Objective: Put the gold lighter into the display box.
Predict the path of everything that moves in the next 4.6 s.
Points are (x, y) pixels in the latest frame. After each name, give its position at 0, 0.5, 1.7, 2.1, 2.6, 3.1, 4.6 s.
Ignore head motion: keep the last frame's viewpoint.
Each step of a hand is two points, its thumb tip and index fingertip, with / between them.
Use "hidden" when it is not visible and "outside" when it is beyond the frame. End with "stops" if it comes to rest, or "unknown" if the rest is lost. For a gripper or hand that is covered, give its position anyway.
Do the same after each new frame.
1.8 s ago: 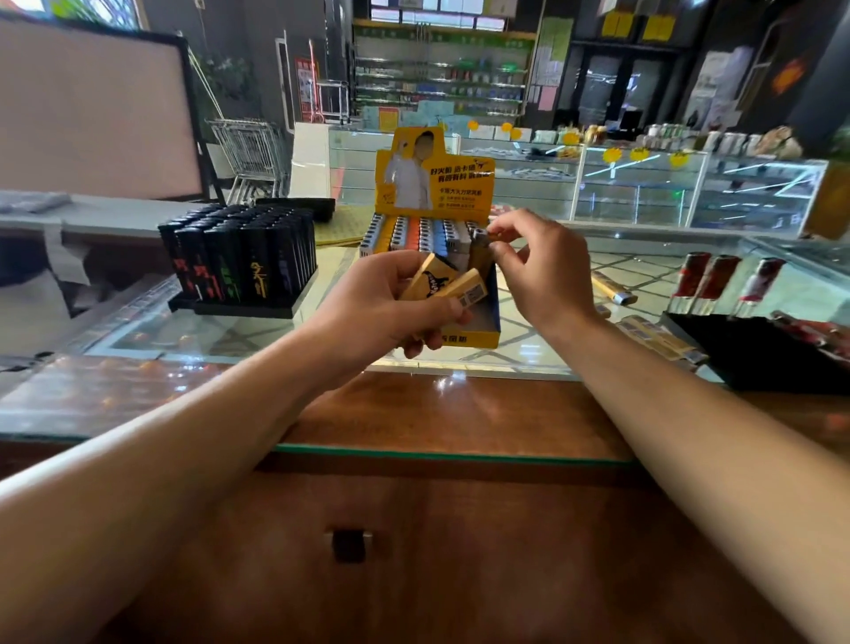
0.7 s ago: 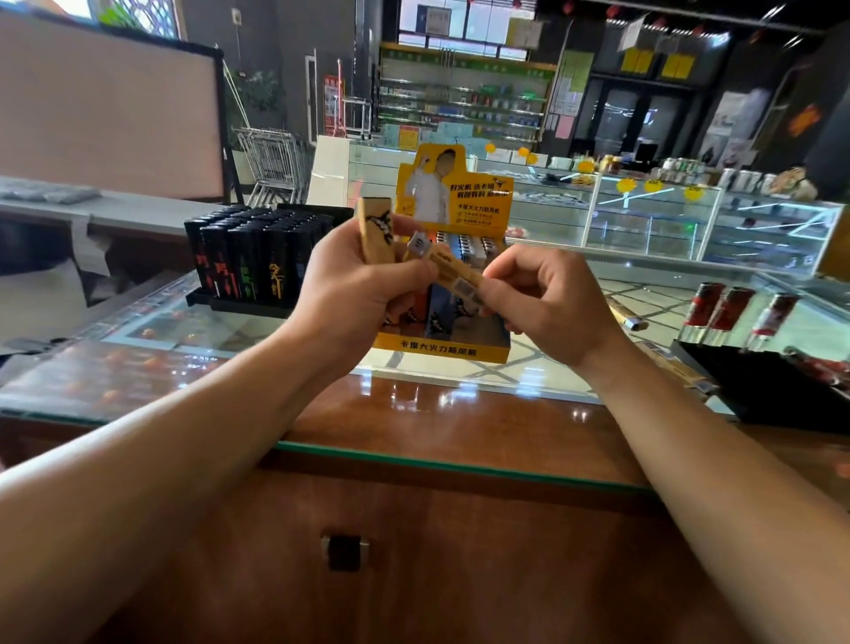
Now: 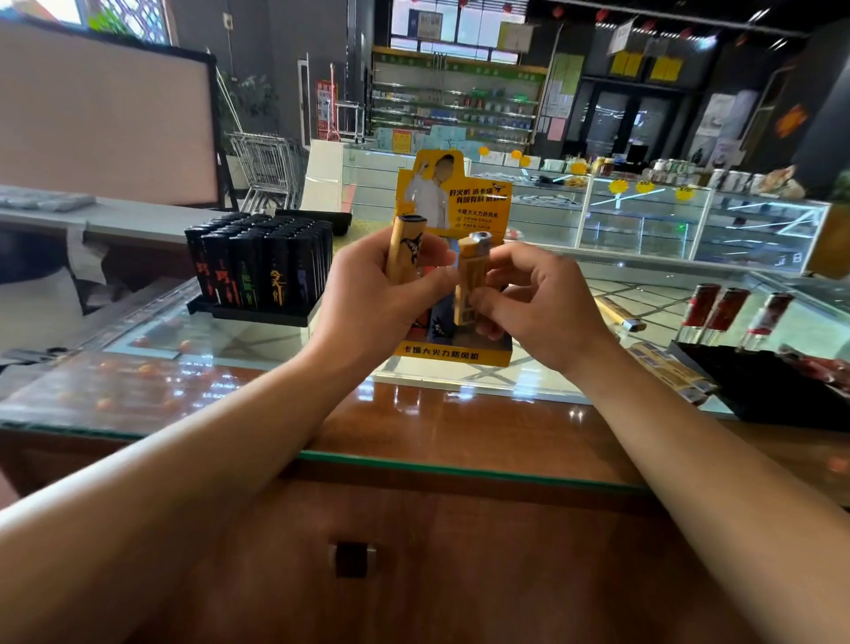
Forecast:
gold lighter: (470, 277) (485, 259) (493, 286) (493, 287) (494, 288) hidden hidden
gold lighter: (405, 248) (432, 282) (432, 280) (434, 287) (440, 284) (454, 273) (504, 283)
left hand: (456, 271)/(446, 259) (473, 296)/(462, 297) (458, 283)/(453, 293) (463, 295)/(449, 308) (445, 303)/(451, 292) (452, 290)/(449, 273) (467, 298)/(460, 260)
right hand: (465, 289)/(467, 269) (477, 276)/(478, 262) (505, 277)/(504, 246) (505, 279)/(498, 247) (517, 254)/(502, 244) (489, 274)/(487, 271) (519, 261)/(517, 248)

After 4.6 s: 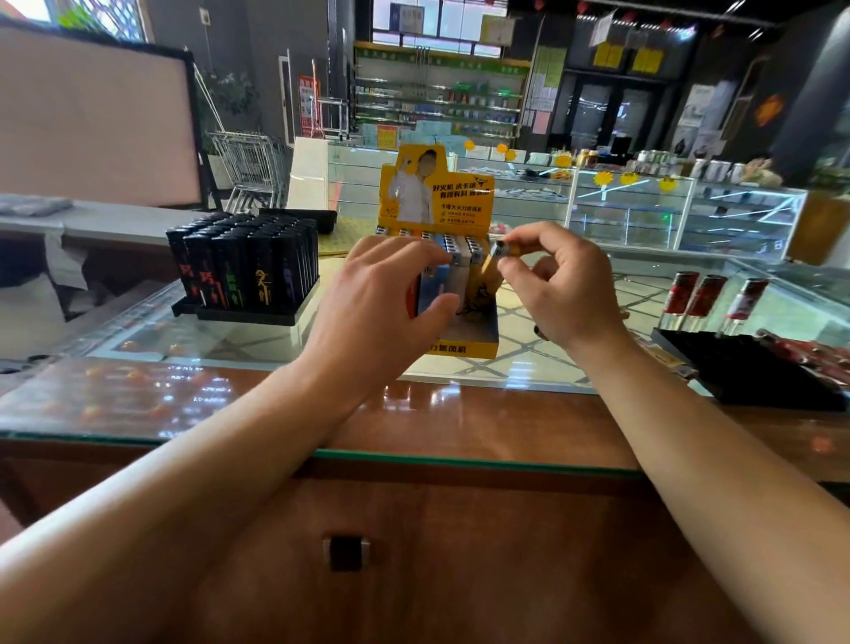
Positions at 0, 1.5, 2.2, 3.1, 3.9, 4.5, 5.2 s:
gold lighter: (672, 360) (672, 360) (667, 382) (599, 469) (497, 350) (495, 280) (480, 290)
gold lighter: (646, 359) (646, 359) (641, 377) (581, 471) (430, 328) (394, 283) (413, 297)
left hand: (452, 291)/(444, 254) (573, 351)/(574, 279) (661, 382)/(663, 357) (586, 471)/(611, 428) (460, 329)/(477, 353) (411, 274)/(413, 278) (417, 315)/(421, 303)
right hand: (503, 254)/(500, 241) (639, 352)/(647, 311) (728, 379)/(726, 332) (652, 402)/(638, 343) (530, 320)/(538, 296) (516, 259)/(522, 242) (486, 274)/(488, 253)

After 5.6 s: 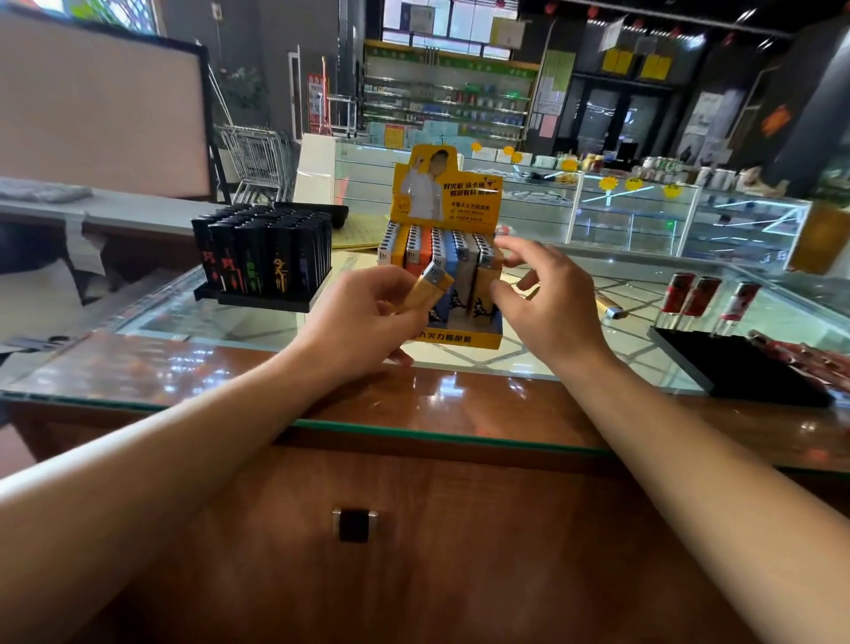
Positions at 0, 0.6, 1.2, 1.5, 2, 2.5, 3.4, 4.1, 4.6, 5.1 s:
gold lighter: (424, 292) (434, 297) (499, 280) (489, 291) (490, 287) (490, 287) (490, 287) (490, 287) (490, 287) hidden
gold lighter: (579, 324) (579, 324) (579, 324) (579, 324) (579, 324) (579, 324) hidden (620, 388) (570, 440) (519, 363)
gold lighter: (608, 305) (608, 305) (608, 305) (608, 305) (608, 305) (608, 305) (612, 310) (621, 343) (562, 377) (494, 325)
left hand: (429, 309)/(433, 300) (427, 320)/(437, 300) (441, 314)/(444, 268) (444, 323)/(449, 259) (453, 323)/(455, 255) (593, 344)/(608, 291) (627, 321)/(622, 289) (661, 405)/(654, 352) (579, 458)/(622, 390) (505, 348)/(519, 345)
right hand: (495, 277)/(497, 235) (451, 288)/(454, 254) (524, 259)/(518, 241) (501, 273)/(498, 249) (501, 287)/(507, 243) (647, 339)/(660, 290) (675, 326)/(683, 291) (693, 336)/(701, 300) (620, 370)/(629, 327) (594, 350)/(587, 319)

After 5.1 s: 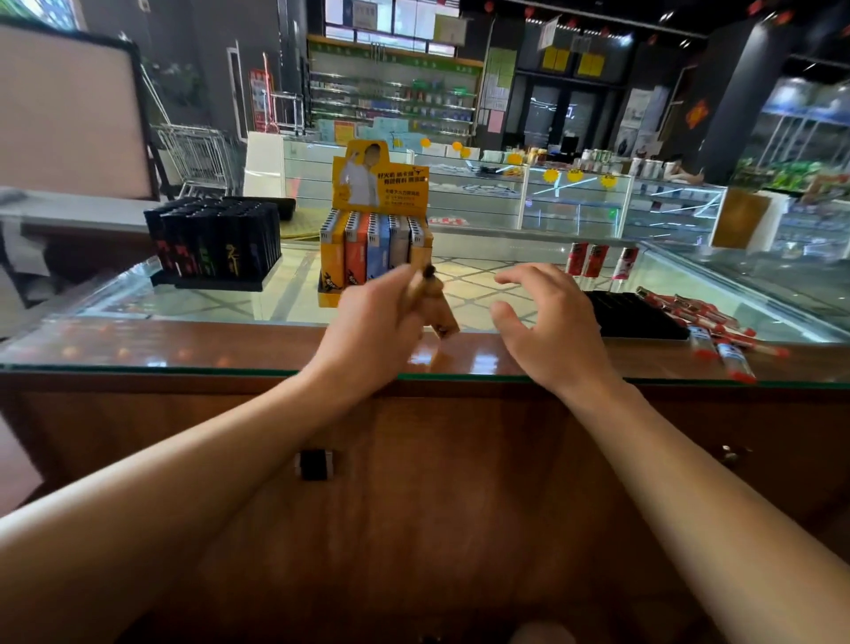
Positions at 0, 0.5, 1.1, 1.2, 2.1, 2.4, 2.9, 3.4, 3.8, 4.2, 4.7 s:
gold lighter: (438, 313) (410, 274) (410, 295) (413, 293) (421, 256) (419, 266) (418, 269) hidden hidden hidden hidden
gold lighter: (417, 285) (349, 256) (367, 247) (371, 246) (372, 261) (375, 262) (377, 271) (385, 278) (380, 264) (389, 287) (405, 276)
left hand: (425, 302)/(436, 299) (382, 269)/(395, 271) (407, 277)/(391, 267) (409, 275)/(393, 267) (374, 264)/(375, 270) (375, 267)/(379, 272) (379, 278)/(381, 277) (384, 299)/(394, 276) (379, 272)/(371, 254) (405, 288)/(398, 268) (394, 279)/(397, 259)
right hand: (496, 300)/(494, 278) (427, 282)/(432, 262) (406, 277)/(409, 242) (411, 276)/(413, 244) (429, 246)/(434, 221) (424, 257)/(428, 233) (428, 260)/(425, 231) (404, 266)/(395, 247) (389, 298)/(397, 293) (407, 270)/(407, 250) (417, 261)/(419, 240)

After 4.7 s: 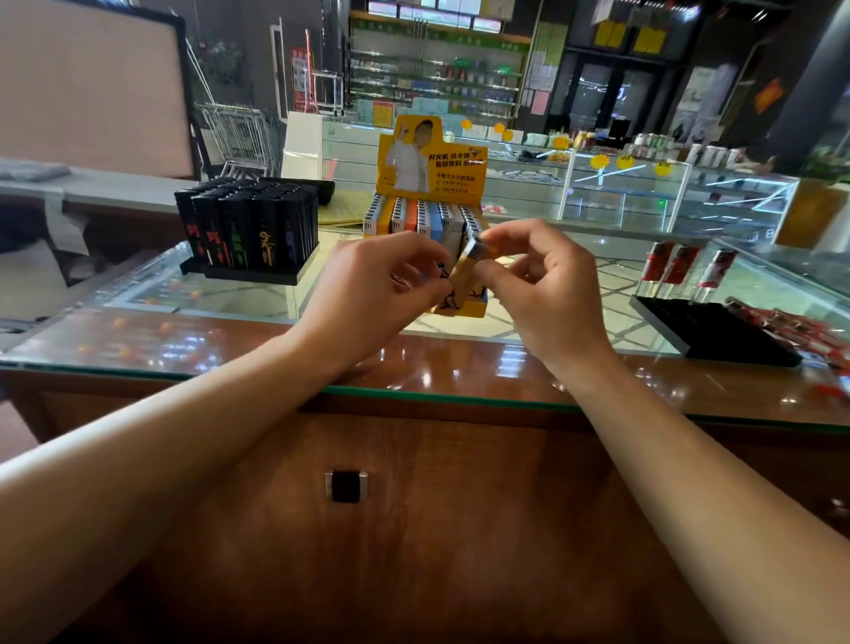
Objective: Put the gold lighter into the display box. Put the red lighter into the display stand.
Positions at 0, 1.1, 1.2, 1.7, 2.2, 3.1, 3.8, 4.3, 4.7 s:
yellow lighter display box: (429, 215) (429, 215) (429, 215) (421, 216) (381, 209) (358, 218) stops
black lighter display stand: (715, 331) (715, 331) (715, 331) (715, 331) (715, 331) (715, 331) (706, 326) (617, 314) (520, 296)
gold lighter: (461, 277) (476, 271) (476, 271) (468, 268) (418, 255) hidden (409, 253) stops
left hand: (448, 280)/(454, 257) (434, 296)/(436, 210) (435, 296)/(437, 208) (421, 292)/(424, 201) (372, 277)/(373, 195) (514, 287)/(513, 218) (790, 403)/(726, 341) (646, 374)/(606, 320) (531, 340)/(507, 302)
right hand: (476, 260)/(482, 235) (469, 307)/(501, 217) (466, 314)/(493, 215) (446, 310)/(472, 211) (402, 297)/(426, 201) (544, 307)/(562, 244) (781, 396)/(761, 343) (635, 383)/(645, 322) (519, 358)/(538, 304)

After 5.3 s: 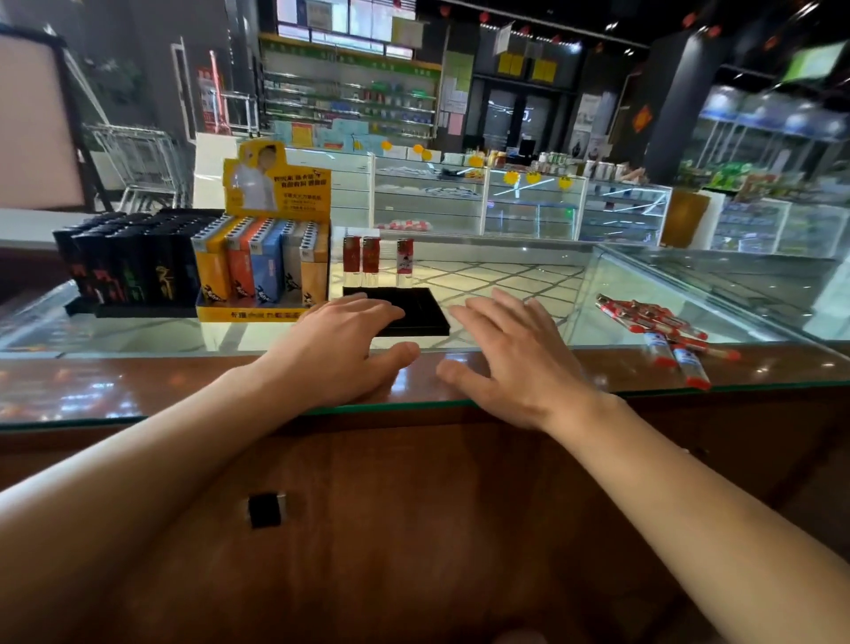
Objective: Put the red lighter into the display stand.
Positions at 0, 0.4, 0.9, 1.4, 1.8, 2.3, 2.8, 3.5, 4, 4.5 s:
red lighter with blue label: (691, 368) (697, 361) (705, 352) (659, 349) (628, 342) (546, 290) (432, 263) (429, 255) (411, 245) (409, 251)
red lighter with blue label: (659, 349) (656, 346) (653, 342) (650, 339) (598, 315) (517, 279) (390, 250) (376, 267) (386, 246) (378, 257)
left hand: (423, 339)/(405, 302) (614, 364)/(592, 325) (727, 395)/(720, 363) (661, 354)/(634, 330) (618, 343)/(606, 328) (533, 311)/(520, 282) (412, 265)/(402, 259) (374, 274)/(382, 263) (384, 257)/(390, 235) (378, 276)/(381, 252)
right hand: (439, 355)/(448, 298) (627, 403)/(652, 321) (703, 423)/(748, 344) (678, 416)/(718, 334) (651, 398)/(682, 316) (541, 315)/(547, 263) (445, 267)/(438, 249) (449, 241)/(446, 225) (419, 223)/(418, 209) (420, 241)/(420, 230)

